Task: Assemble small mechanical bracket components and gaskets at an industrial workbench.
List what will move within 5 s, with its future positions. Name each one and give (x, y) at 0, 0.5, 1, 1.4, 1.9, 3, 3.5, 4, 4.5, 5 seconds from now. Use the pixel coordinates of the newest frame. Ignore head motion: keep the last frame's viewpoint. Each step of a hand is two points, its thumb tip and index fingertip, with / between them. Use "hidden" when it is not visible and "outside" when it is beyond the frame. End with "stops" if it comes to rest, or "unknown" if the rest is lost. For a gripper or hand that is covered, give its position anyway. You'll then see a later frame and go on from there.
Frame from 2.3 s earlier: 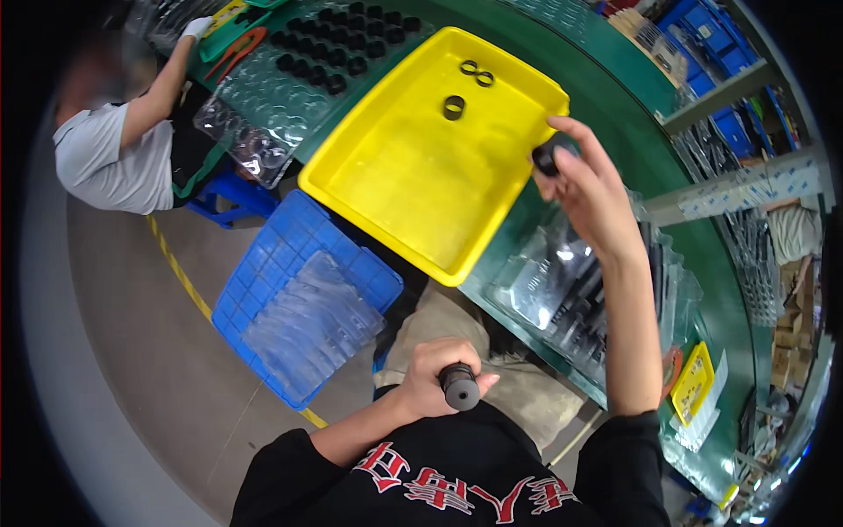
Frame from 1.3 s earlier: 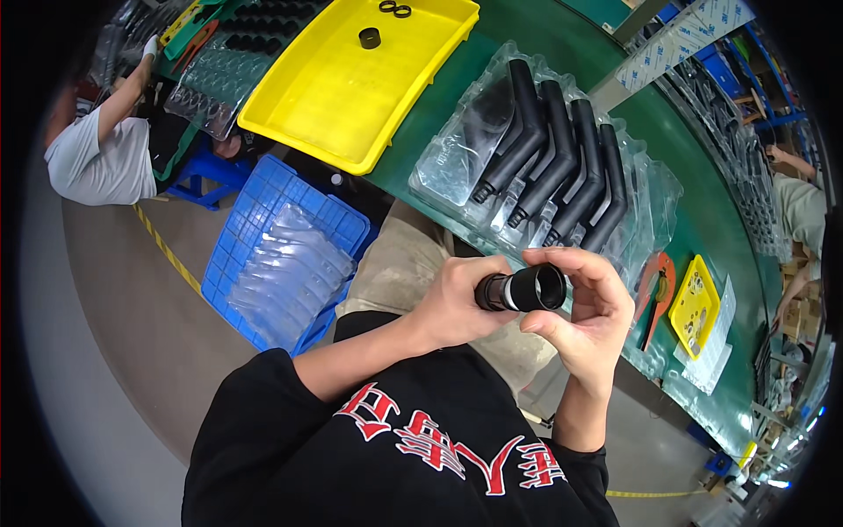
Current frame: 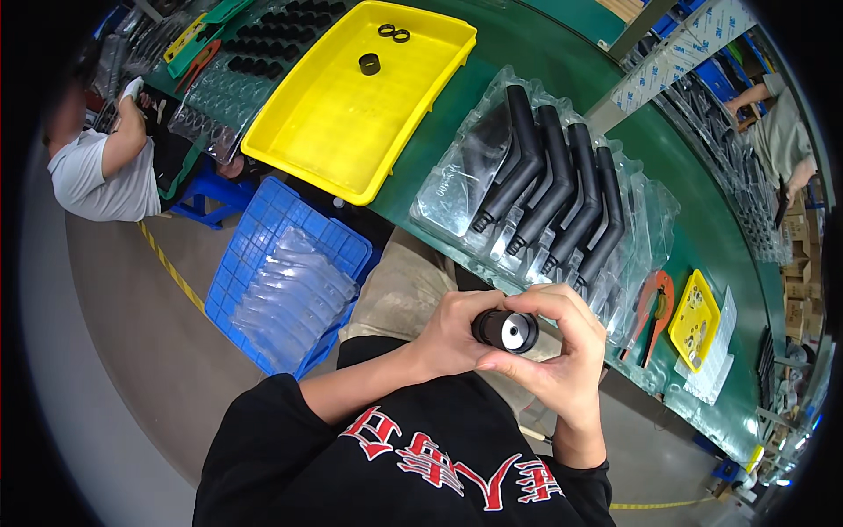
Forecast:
black angled tube handle: (485, 327) (479, 329) (450, 330) (459, 335) (463, 334) (486, 331) (473, 326) (482, 329) (418, 288) (359, 297)
wide black sleeve ring: (511, 331) (505, 334) (448, 332) (455, 336) (459, 335) (492, 333) (469, 328) (486, 332) (428, 289) (366, 300)
left hand: (523, 363)/(510, 324) (520, 369)/(511, 323) (489, 337)/(485, 318) (489, 344)/(479, 339) (491, 342)/(482, 338) (515, 342)/(501, 334) (501, 338)/(492, 334) (509, 334)/(499, 331) (451, 288)/(429, 291) (392, 290)/(367, 295)
right hand: (472, 368)/(509, 309) (474, 368)/(505, 313) (508, 379)/(538, 313) (705, 350)/(706, 350) (692, 315)/(692, 316) (691, 324)/(690, 323) (682, 333)/(685, 327) (694, 340)/(700, 326) (720, 247)/(725, 237) (406, 63)/(405, 52)

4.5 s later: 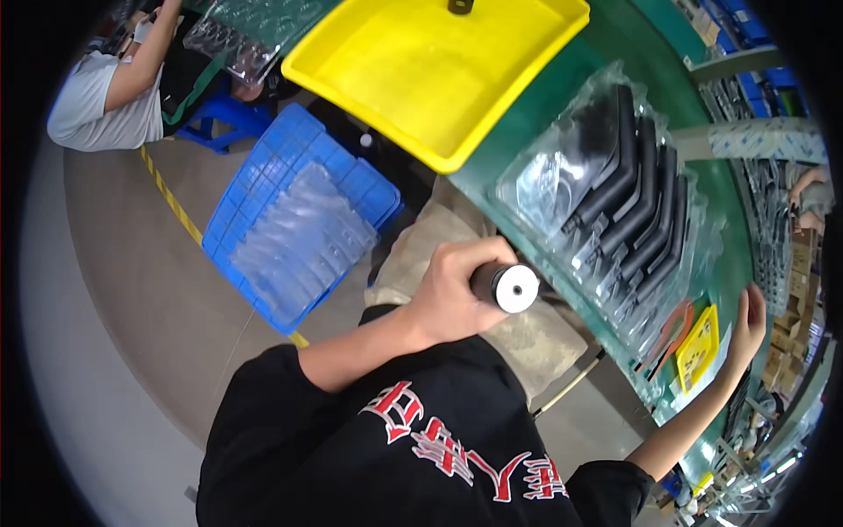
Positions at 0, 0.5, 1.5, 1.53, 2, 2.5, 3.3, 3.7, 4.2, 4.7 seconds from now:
black angled tube handle: (490, 281) (420, 282) (471, 281) (476, 286) (516, 321) (528, 329) (532, 356) (536, 355) (557, 417) (573, 396)
wide black sleeve ring: (501, 285) (430, 287) (483, 284) (488, 289) (525, 324) (538, 334) hidden hidden hidden hidden
narrow black ring: outside outside (572, 246) (567, 263) (576, 350) (574, 363) (572, 368) (572, 371) (581, 432) (580, 399)
left hand: (524, 288)/(504, 289) (462, 279)/(434, 282) (506, 285)/(485, 284) (511, 291)/(491, 289) (544, 350)/(534, 325) (546, 354)/(539, 329) (536, 384)/(540, 365) (547, 377)/(560, 354) (560, 422)/(579, 399) (581, 397)/(583, 384)
right hand: (743, 298)/(748, 289) (502, 14)/(501, 2) (574, 277)/(585, 212) (562, 296)/(580, 230) (543, 378)/(570, 326) (548, 377)/(575, 343) (557, 331)/(561, 331) (545, 352)/(533, 340) (545, 458)/(532, 417) (561, 390)/(579, 340)

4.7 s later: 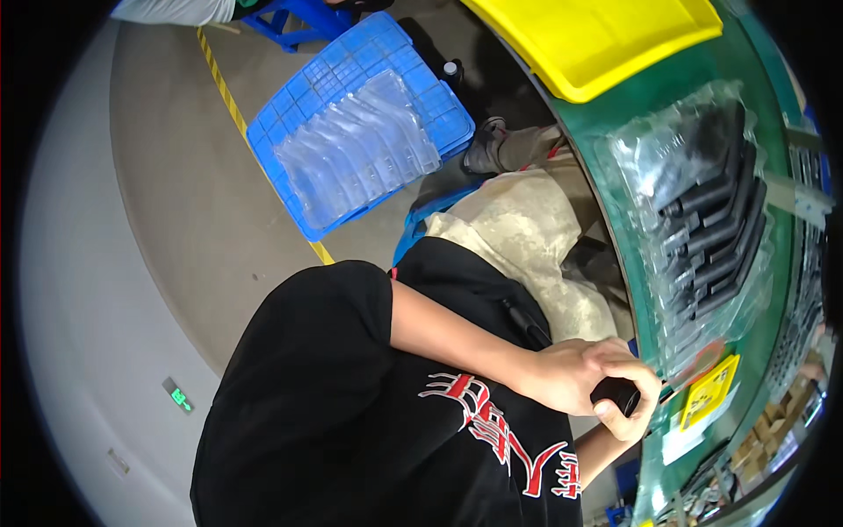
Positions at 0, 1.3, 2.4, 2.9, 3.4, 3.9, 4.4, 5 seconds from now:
black angled tube handle: (606, 393) (644, 350) (649, 402) (647, 415) (551, 483) (577, 471) (570, 454) (348, 300)
narrow black ring: (628, 399) (658, 359) (661, 400) (661, 412) (607, 478) (554, 470) (584, 469) (585, 482)
left hand: (613, 397)/(620, 383) (624, 348)/(627, 338) (640, 424)/(628, 413) (620, 438)/(609, 437) (506, 461)/(529, 458) (550, 501)/(580, 491) (542, 487)/(555, 487) (375, 307)/(350, 295)
right hand: (610, 383)/(641, 336) (694, 339)/(668, 355) (681, 410)/(659, 415) (628, 434)/(630, 428) (575, 483)/(581, 474) (553, 475)/(555, 474) (572, 480)/(572, 470) (566, 506)/(562, 479)

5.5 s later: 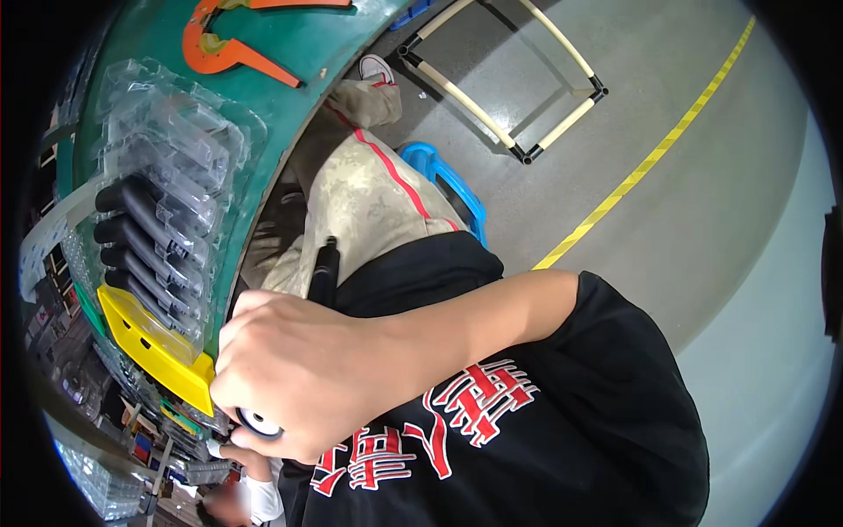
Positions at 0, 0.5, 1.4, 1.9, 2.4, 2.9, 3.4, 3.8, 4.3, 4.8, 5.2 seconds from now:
black angled tube handle: (314, 306) (292, 362) (300, 414) (300, 384) (323, 336) (335, 289) (362, 193) (464, 99) (435, 122) stops
wide black sleeve ring: hidden hidden (297, 421) (291, 422) (298, 392) (292, 334) (282, 195) (466, 76) (436, 101) stops
narrow black ring: (258, 422) (236, 415) (290, 432) (286, 437) (286, 411) (267, 352) (255, 191) (468, 67) (436, 91) stops
left hand: (275, 419)/(285, 422) (204, 427)/(201, 411) (264, 429)/(262, 415) (349, 427)/(320, 425) (371, 376)/(335, 377) (388, 338)/(350, 339) (405, 227)/(369, 231) (495, 96)/(498, 99) (450, 116)/(446, 125) (455, 107)/(451, 115) (455, 104)/(450, 114)
right hand: (265, 440)/(267, 416) (241, 422)/(240, 407) (294, 463)/(248, 429) (481, 155)/(470, 163) (464, 112)/(470, 117) (453, 113)/(460, 119) (453, 109)/(457, 114) (453, 117)/(455, 112) (448, 123)/(447, 120) (458, 117)/(460, 120) (459, 113)/(462, 119)

